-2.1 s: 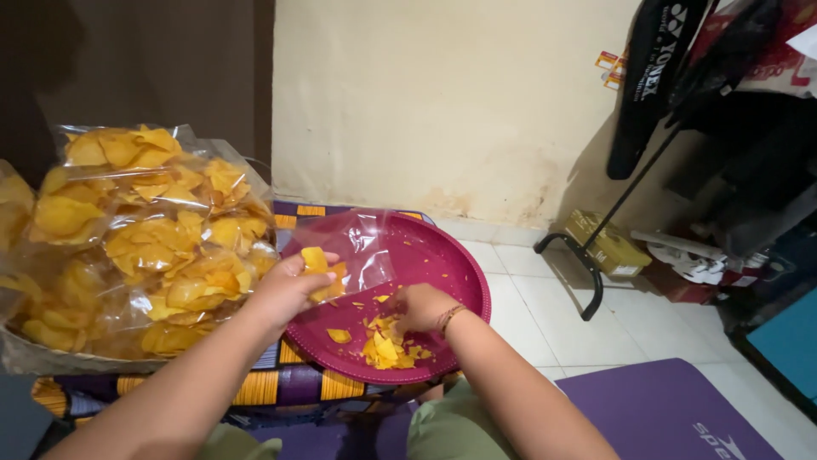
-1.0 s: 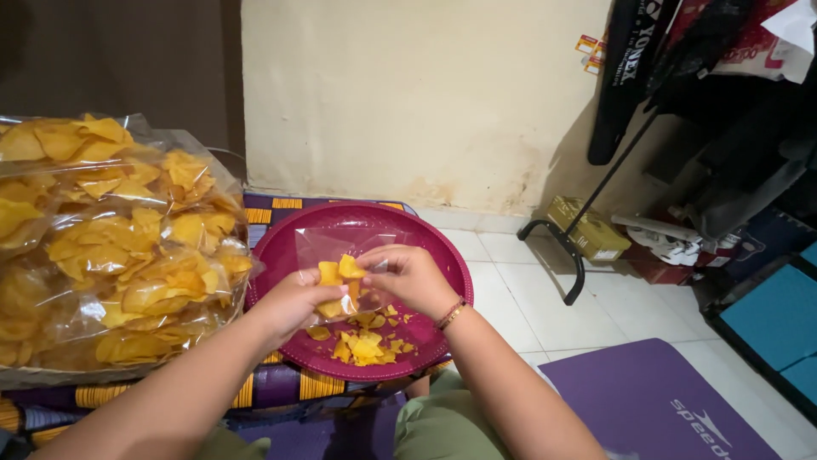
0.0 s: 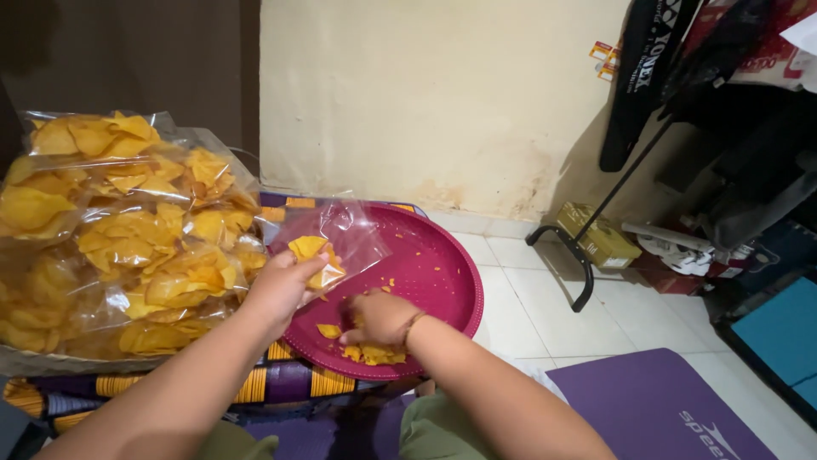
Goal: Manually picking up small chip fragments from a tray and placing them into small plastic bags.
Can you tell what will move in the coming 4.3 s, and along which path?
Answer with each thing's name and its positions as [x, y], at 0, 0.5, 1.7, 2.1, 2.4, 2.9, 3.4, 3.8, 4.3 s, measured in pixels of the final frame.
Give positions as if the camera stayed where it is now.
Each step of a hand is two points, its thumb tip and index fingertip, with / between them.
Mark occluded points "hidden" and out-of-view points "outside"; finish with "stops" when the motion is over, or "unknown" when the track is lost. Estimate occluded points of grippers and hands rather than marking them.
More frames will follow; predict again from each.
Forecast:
small clear plastic bag: [332, 245] [330, 243] [325, 245] [325, 243] [326, 242] [334, 249] [347, 269] [341, 252] [339, 253]
broad yellow chip fragment: [308, 247] [304, 245] [301, 246] [298, 245] [301, 245] [308, 251] [337, 268] [316, 252] [316, 252]
small yellow chip fragment: hidden hidden hidden hidden [405, 302] [416, 257] [363, 289] [345, 268] [346, 268]
left hand: [323, 256]/[311, 257] [322, 256]/[312, 255] [319, 258]/[307, 260] [315, 257]/[305, 256] [316, 258]/[305, 260] [323, 262]/[312, 265] [347, 286]/[340, 280] [328, 266]/[319, 264] [327, 265]/[318, 264]
right hand: [337, 343]/[348, 314] [370, 325]/[360, 325] [400, 319]/[403, 317] [401, 344]/[405, 334] [413, 311]/[411, 309] [422, 265]/[422, 259] [372, 293]/[369, 283] [409, 295]/[401, 282] [361, 344]/[357, 335]

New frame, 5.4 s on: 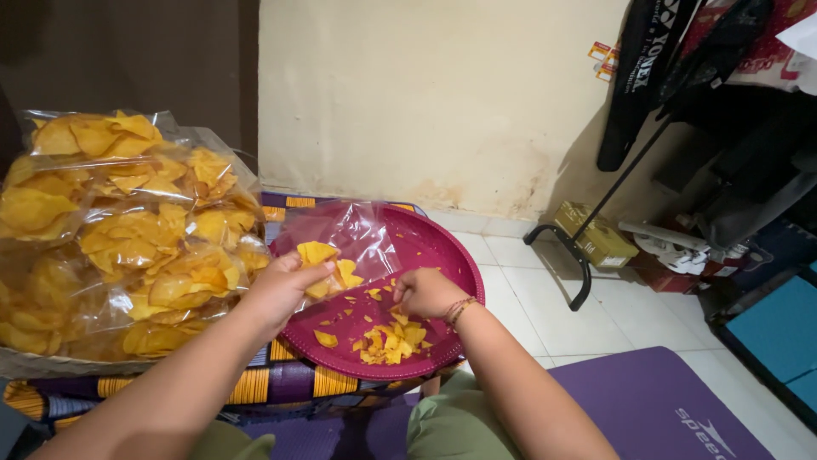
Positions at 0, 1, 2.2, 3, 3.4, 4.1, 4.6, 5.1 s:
small clear plastic bag: [340, 252] [351, 274] [331, 249] [328, 247] [331, 250] stops
small orange-yellow chip fragment: [397, 307] [365, 271] [327, 246] [323, 244] [327, 249] [326, 248] [327, 248] hidden
pinch of yellow chip fragments: hidden hidden hidden hidden hidden hidden [384, 335] [408, 244]
left hand: [329, 265]/[322, 262] [356, 292]/[353, 284] [323, 263]/[312, 256] [323, 261]/[311, 257] [325, 265]/[312, 259] [324, 264]/[312, 259] [324, 266]/[312, 260] [331, 271]/[323, 264]
right hand: [405, 314]/[397, 306] [377, 281]/[376, 266] [342, 334]/[337, 328] [381, 347]/[379, 331] [339, 339]/[351, 326] [387, 363]/[381, 331] [387, 350]/[390, 340] [407, 253]/[417, 252]

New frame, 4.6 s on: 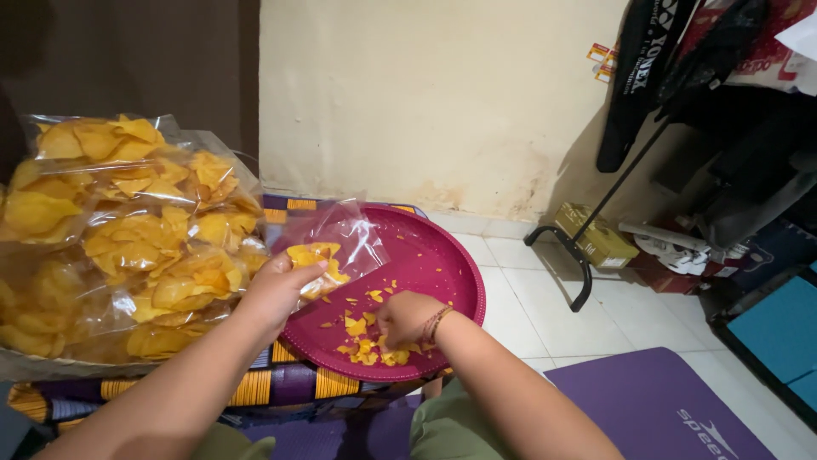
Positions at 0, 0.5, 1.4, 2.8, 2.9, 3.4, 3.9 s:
small clear plastic bag: [331, 250] [334, 252] [343, 263] [334, 249] stops
pinch of yellow chip fragments: [384, 336] [408, 244] [346, 258] [318, 242] stops
left hand: [324, 267]/[311, 262] [331, 272]/[323, 265] [344, 280]/[340, 266] [324, 267]/[315, 252] [323, 267]/[314, 252] [323, 269]/[315, 255] [326, 270]/[320, 256]
right hand: [387, 351]/[390, 340] [406, 254]/[416, 252] [394, 245]/[387, 253] [388, 348]/[391, 340] [397, 344]/[397, 338] [359, 327]/[341, 328] [395, 342]/[393, 329]

